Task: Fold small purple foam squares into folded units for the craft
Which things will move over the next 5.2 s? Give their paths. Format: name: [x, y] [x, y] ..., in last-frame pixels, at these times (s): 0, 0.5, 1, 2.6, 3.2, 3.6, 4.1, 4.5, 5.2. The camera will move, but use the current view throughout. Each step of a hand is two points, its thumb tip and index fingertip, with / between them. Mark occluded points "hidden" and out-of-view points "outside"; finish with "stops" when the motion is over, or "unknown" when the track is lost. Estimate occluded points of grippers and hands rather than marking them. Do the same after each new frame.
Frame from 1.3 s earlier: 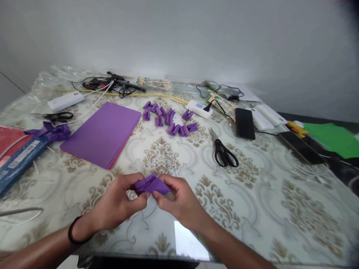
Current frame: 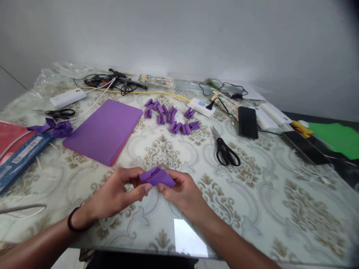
partly folded purple sheet: [157, 177] [154, 178] [152, 181] [154, 181] [158, 184] [157, 180] [155, 177] [155, 175] [157, 170]
left hand: [151, 184]/[146, 194] [151, 187]/[145, 196] [149, 189]/[140, 201] [152, 188]/[144, 196] [150, 186]/[152, 193] [149, 189]/[150, 185] [149, 181]/[142, 192] [149, 178]/[144, 191] [146, 176]/[140, 188]
right hand: [155, 186]/[159, 188] [153, 185]/[158, 189] [155, 190]/[160, 189] [157, 186]/[160, 187] [160, 185]/[161, 188] [158, 184]/[161, 187] [150, 189]/[163, 180] [154, 182]/[158, 176] [161, 178]/[167, 164]

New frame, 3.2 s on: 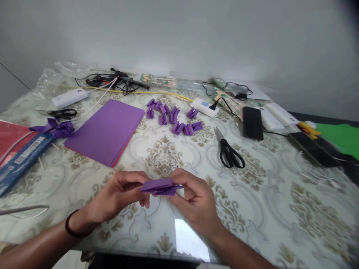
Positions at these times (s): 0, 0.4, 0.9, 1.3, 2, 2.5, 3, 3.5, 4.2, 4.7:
partly folded purple sheet: [160, 187] [160, 183] [157, 179] [157, 177] [159, 172] [157, 175] [157, 179] [161, 184] stops
left hand: [152, 189]/[154, 196] [152, 192]/[152, 188] [151, 183]/[145, 194] [152, 180]/[146, 193] [149, 178]/[142, 191] [153, 179]/[149, 187] [154, 186]/[150, 190] [155, 191]/[148, 195] [149, 196]/[149, 196] [147, 194]/[148, 192]
right hand: [163, 188]/[164, 191] [160, 187]/[164, 190] [152, 191]/[166, 183] [156, 184]/[161, 178] [164, 180]/[170, 166] [161, 186]/[164, 175] [155, 188]/[155, 188] [160, 194]/[163, 197] [158, 198]/[161, 198] [161, 196]/[162, 197]

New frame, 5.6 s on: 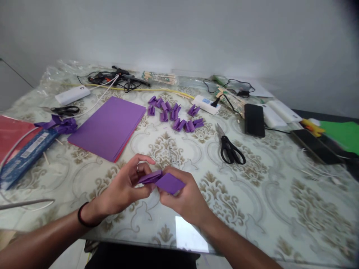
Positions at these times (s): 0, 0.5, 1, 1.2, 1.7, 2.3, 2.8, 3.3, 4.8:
partly folded purple sheet: [162, 180] [153, 170] [152, 167] [156, 171] [158, 178] [160, 178] [161, 179] [144, 171] [161, 177]
left hand: [155, 187]/[154, 166] [151, 180]/[143, 165] [149, 174]/[143, 162] [153, 176]/[148, 168] [147, 165]/[150, 176] [152, 171]/[156, 175] [155, 177]/[158, 173] [147, 166]/[148, 166] [155, 189]/[157, 177]
right hand: [160, 190]/[164, 191] [163, 185]/[169, 187] [175, 167]/[175, 167] [163, 179]/[167, 168] [171, 179]/[165, 182] [169, 174]/[168, 182] [169, 172]/[173, 181] [169, 178]/[160, 166] [165, 182]/[163, 179]

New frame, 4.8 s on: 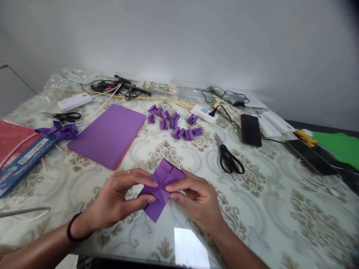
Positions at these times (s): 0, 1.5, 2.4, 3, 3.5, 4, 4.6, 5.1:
partly folded purple sheet: [162, 188] [157, 188] [159, 192] [158, 196] [162, 197] [159, 194] [154, 195] [155, 196]
left hand: [155, 200]/[159, 188] [154, 191]/[154, 188] [154, 191]/[152, 190] [156, 198]/[149, 196] [154, 196]/[152, 192] [152, 194]/[143, 196] [155, 193]/[151, 196] [157, 192]/[153, 197]
right hand: [166, 194]/[164, 190] [169, 187]/[159, 185] [164, 191]/[162, 189] [165, 196]/[167, 198] [169, 194]/[173, 197] [169, 192]/[174, 191] [161, 196]/[163, 186] [165, 192]/[167, 200]

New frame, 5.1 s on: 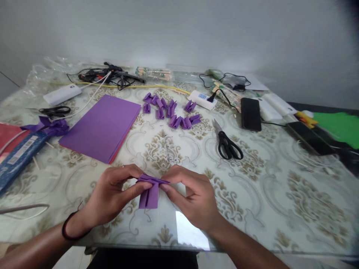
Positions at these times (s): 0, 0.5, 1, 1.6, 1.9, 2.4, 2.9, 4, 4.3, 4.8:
partly folded purple sheet: [150, 188] [158, 179] [157, 191] [155, 187] [159, 187] [159, 190] [159, 190] [150, 202] [150, 197] [151, 191]
left hand: [153, 183]/[149, 188] [151, 181]/[149, 182] [150, 191]/[154, 193] [154, 192]/[148, 197] [155, 185]/[153, 197] [153, 190]/[154, 189] [149, 188]/[155, 192] [148, 190]/[151, 190] [148, 186]/[150, 187] [158, 199]/[149, 193]
right hand: [161, 183]/[163, 191] [167, 175]/[167, 181] [164, 189]/[159, 194] [157, 191]/[162, 198] [157, 188]/[162, 194] [162, 187]/[160, 194] [158, 191]/[164, 200] [159, 186]/[159, 190] [163, 192]/[161, 169] [154, 191]/[156, 172]

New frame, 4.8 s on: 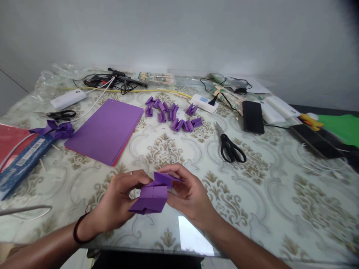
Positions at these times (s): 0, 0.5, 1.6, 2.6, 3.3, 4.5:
partly folded purple sheet: [154, 194] [153, 186] [152, 187] [159, 182] [155, 190] [144, 188]
left hand: [161, 201]/[152, 196] [150, 195]/[148, 197] [149, 196]/[148, 197] [150, 192]/[152, 187] [148, 196]/[149, 196] [149, 194]/[145, 194]
right hand: [157, 193]/[159, 175] [161, 192]/[165, 178] [157, 197]/[158, 193] [162, 191]/[166, 188] [161, 201]/[164, 198] [160, 193]/[165, 192]

